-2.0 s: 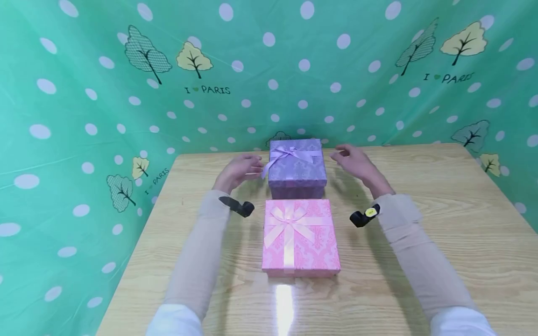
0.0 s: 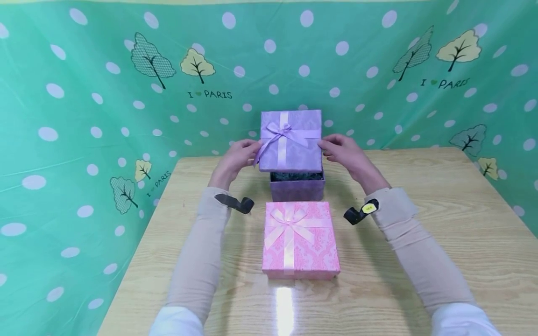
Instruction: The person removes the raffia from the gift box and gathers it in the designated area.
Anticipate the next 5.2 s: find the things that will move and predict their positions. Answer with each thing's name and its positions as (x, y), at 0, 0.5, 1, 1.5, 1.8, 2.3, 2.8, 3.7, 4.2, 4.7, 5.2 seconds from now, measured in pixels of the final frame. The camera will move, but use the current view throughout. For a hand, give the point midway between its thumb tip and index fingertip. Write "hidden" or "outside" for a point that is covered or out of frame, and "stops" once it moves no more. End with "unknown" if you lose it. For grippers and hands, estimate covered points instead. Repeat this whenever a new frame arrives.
purple gift box lid with bow: (291, 140) (277, 131) (262, 145) (240, 154) (228, 161) (222, 174) (221, 180) stops
left hand: (259, 143) (243, 136) (228, 137) (209, 150) (201, 160) (192, 174) (191, 182) (192, 183) (190, 164) (229, 153) (259, 159)
right hand: (318, 140) (310, 133) (294, 137) (268, 147) (253, 155) (242, 170) (239, 179) (237, 179) (240, 151) (260, 133) (280, 139)

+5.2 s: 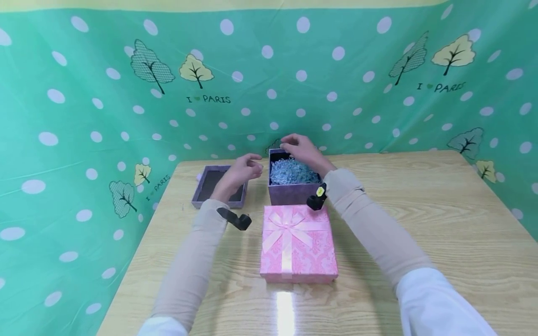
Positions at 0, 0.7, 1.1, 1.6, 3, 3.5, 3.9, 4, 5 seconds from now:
bunch of light blue raffia: (293, 172) (288, 172) (282, 171) (280, 171) (295, 157) (301, 143) (324, 139) (330, 140) (369, 159)
left hand: (257, 162) (266, 168) stops
right hand: (278, 143) (282, 164) (281, 170) (279, 175) (292, 143) (308, 129) (332, 122) (337, 121) (380, 143)

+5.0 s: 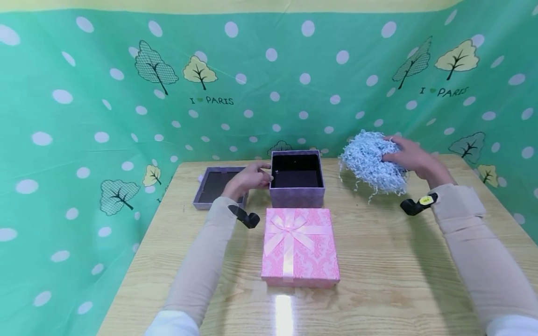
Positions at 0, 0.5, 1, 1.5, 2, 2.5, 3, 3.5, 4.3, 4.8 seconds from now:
bunch of light blue raffia: (373, 162) (386, 175) (388, 181) (391, 181) (395, 183) stops
left hand: (267, 173) (268, 173) (268, 173) (268, 173) (267, 173) (264, 191) (271, 224) stops
right hand: (383, 146) (394, 160) (397, 167) (398, 161) (379, 159) (350, 180) (328, 221) stops

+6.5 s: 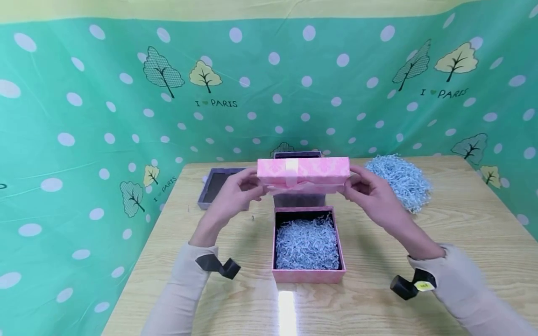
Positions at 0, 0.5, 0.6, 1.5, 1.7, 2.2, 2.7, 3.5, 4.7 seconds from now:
pink gift box lid with bow: (303, 175) (283, 173) (279, 174) (238, 190) (229, 196) (216, 215) (209, 230) (209, 236) (207, 234)
left hand: (264, 181) (242, 163) (238, 166) (202, 187) (195, 193) (184, 213) (181, 229) (178, 235) (218, 196)
right hand: (337, 176) (322, 166) (315, 168) (266, 186) (255, 193) (238, 212) (225, 231) (224, 243) (240, 222)

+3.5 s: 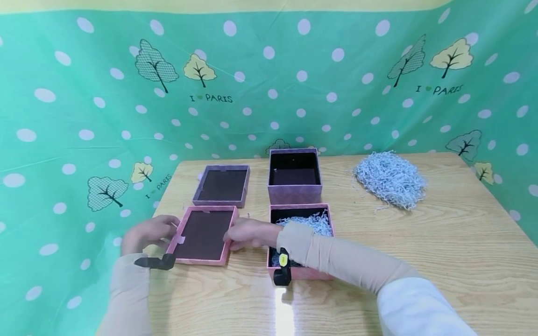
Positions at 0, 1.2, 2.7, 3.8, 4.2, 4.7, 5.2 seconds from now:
bunch of light blue raffia: (304, 225) (304, 225) (294, 243) (302, 230) (328, 207) (380, 203) (407, 228)
left hand: (172, 234) (212, 194) (270, 217) stops
right hand: (219, 242) (234, 221) (285, 246) (295, 223) (323, 199) (375, 194) (404, 216)

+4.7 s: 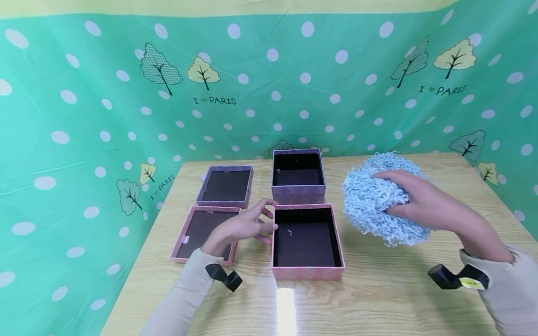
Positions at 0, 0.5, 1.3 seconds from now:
bunch of light blue raffia: (384, 205) (411, 229) (423, 249)
right hand: (378, 195) (408, 216) (419, 234)

